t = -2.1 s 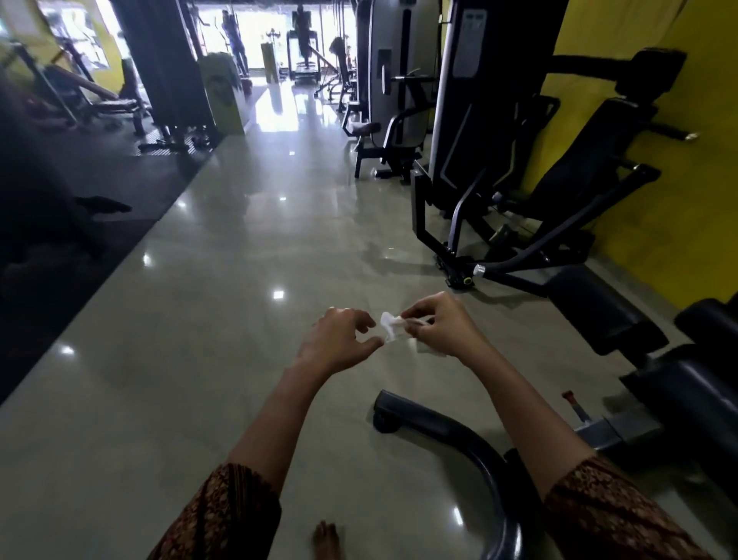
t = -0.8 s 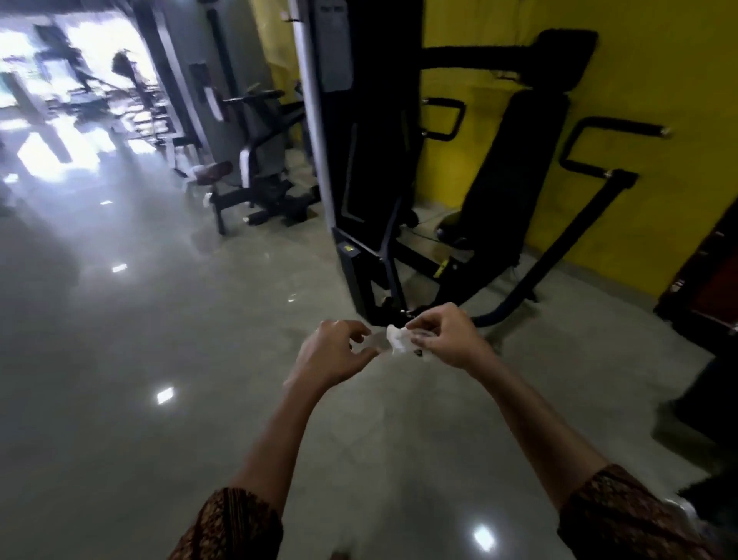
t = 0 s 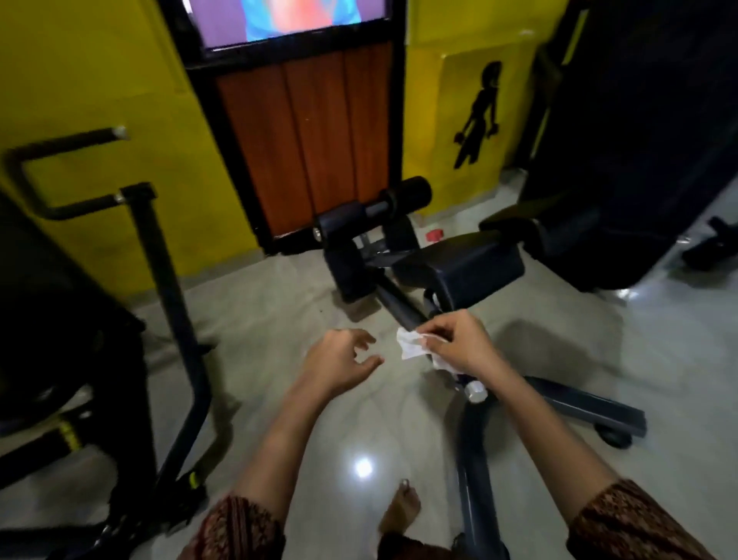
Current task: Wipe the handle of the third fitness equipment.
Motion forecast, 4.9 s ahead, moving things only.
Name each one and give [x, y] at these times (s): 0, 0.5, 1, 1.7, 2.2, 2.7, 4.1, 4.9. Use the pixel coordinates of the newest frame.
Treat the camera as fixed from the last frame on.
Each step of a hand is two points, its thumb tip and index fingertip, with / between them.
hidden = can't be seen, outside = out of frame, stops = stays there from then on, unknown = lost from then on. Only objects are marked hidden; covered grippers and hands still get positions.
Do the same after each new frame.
crumpled white wipe: [417, 345] [486, 299] [492, 318] [440, 315] [471, 356] [474, 381] [465, 370] [453, 348]
left hand: [388, 349]/[379, 335] [463, 285]/[465, 275] [476, 289]/[490, 290] [460, 287]/[459, 297] [460, 286]/[460, 296] [448, 286]/[462, 289] stops
right hand: [426, 336]/[419, 329] [495, 294]/[492, 291] [489, 317]/[494, 320] [437, 317]/[454, 311] [463, 357]/[468, 360] [467, 369]/[480, 374] [446, 384]/[464, 372] [447, 368]/[454, 354]

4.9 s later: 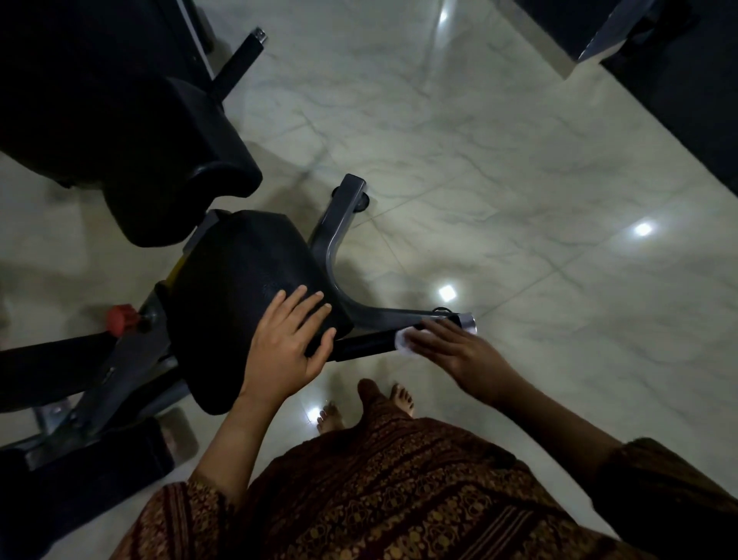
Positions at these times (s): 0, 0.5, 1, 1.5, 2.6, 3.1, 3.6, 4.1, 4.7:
crumpled white wipe: [406, 339] [387, 339] [360, 357] [344, 359] [404, 327] [421, 333] [351, 348] [371, 351] [448, 323]
right hand: [441, 353]/[412, 338] [434, 348]/[400, 327] [384, 364]/[366, 352] [369, 365]/[349, 348] [413, 341]/[404, 327] [450, 340]/[426, 314] [355, 358]/[343, 353] [388, 366]/[364, 357] [466, 324]/[444, 307]

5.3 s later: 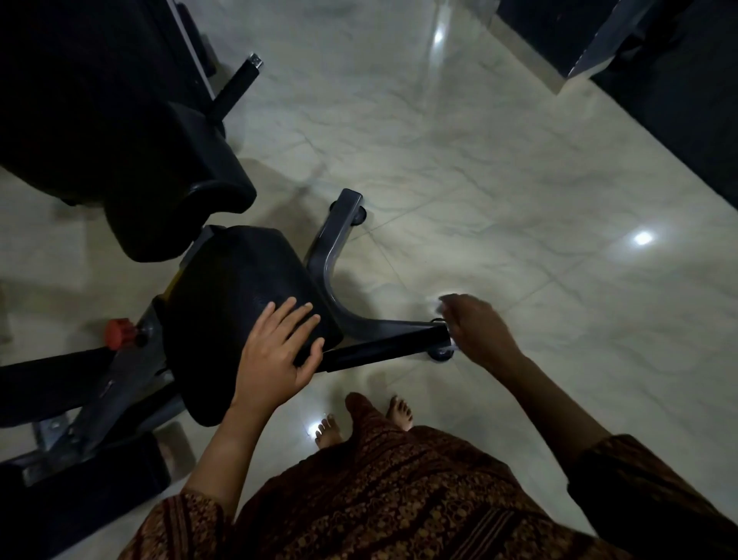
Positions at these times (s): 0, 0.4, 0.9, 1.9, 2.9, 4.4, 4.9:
crumpled white wipe: [445, 300] [447, 353] [443, 331] [356, 346] [394, 345] [399, 333] [442, 336]
right hand: [439, 312]/[436, 315] [470, 369]/[459, 344] [460, 342]/[456, 324] [369, 363]/[360, 357] [402, 360]/[393, 356] [409, 342]/[395, 335] [456, 337]/[435, 331]

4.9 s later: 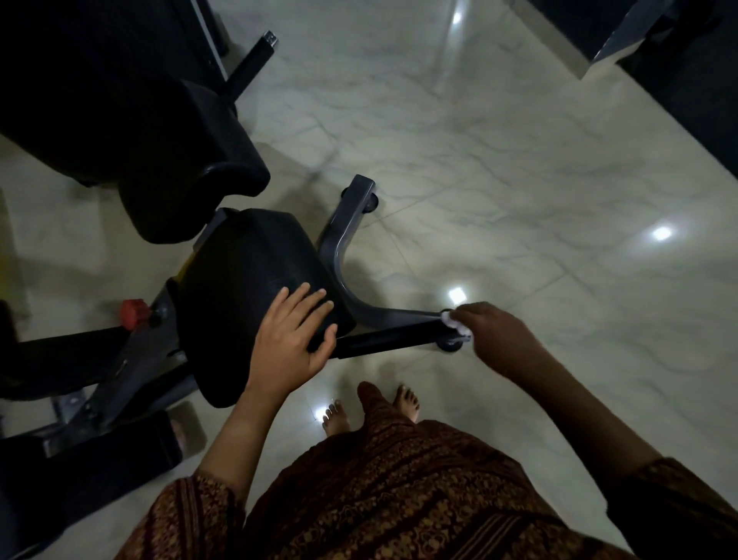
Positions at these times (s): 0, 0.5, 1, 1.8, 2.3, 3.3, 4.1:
crumpled white wipe: [457, 327] [453, 331] [475, 337] [393, 331] [409, 331] [398, 331] [425, 329]
right hand: [471, 328]/[450, 321] [482, 362]/[453, 331] [484, 336]/[479, 328] [396, 355]/[381, 345] [432, 347]/[410, 336] [432, 336]/[408, 321] [442, 323]/[424, 320]

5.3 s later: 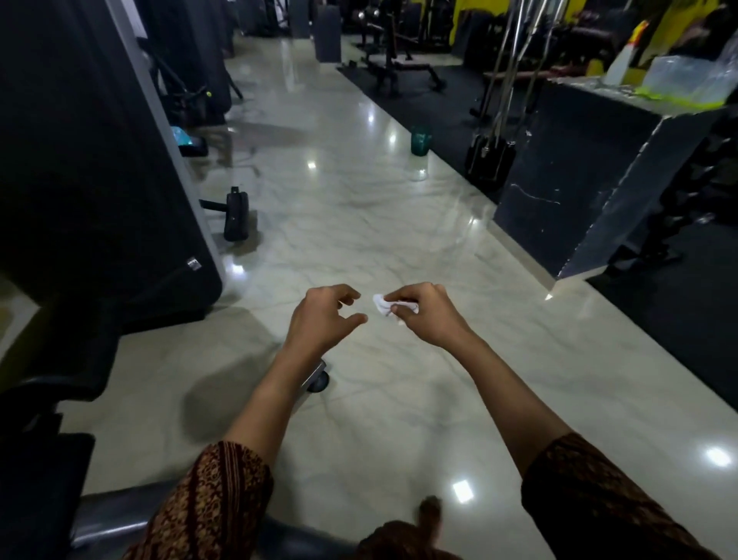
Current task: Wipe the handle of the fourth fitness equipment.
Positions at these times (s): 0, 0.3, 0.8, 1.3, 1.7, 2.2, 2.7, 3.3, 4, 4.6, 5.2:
crumpled white wipe: [392, 306] [372, 243] [242, 227] [165, 259] [124, 277] [133, 295] [140, 288] [158, 282] [179, 269] [169, 270] [168, 270]
left hand: [367, 312]/[359, 292] [359, 255]/[348, 245] [228, 247]/[212, 243] [153, 272]/[136, 274] [88, 286]/[77, 291] [84, 289]/[73, 300] stops
right hand: [399, 300]/[386, 294] [376, 242]/[366, 241] [240, 225]/[229, 225] [169, 257]/[156, 260] [133, 269]/[127, 277] [152, 284]/[134, 296] [151, 284]/[147, 301] [173, 273]/[157, 287] [190, 259]/[182, 271] [188, 259]/[169, 275] [188, 258]/[169, 272]

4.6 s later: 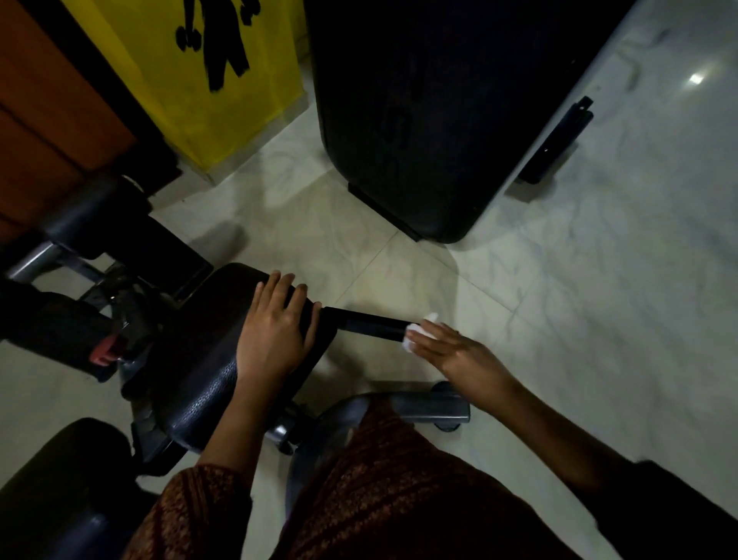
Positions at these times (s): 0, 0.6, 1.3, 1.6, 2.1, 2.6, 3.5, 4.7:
crumpled white wipe: [419, 335] [418, 335] [427, 334] [416, 329] [396, 319] [378, 311] [401, 331] [425, 325]
right hand: [454, 350]/[413, 336] [455, 352]/[417, 332] [436, 344]/[419, 335] [353, 330]/[343, 305] [348, 315]/[332, 307] [382, 319]/[361, 307] [416, 348]/[389, 342] [446, 339]/[417, 313]

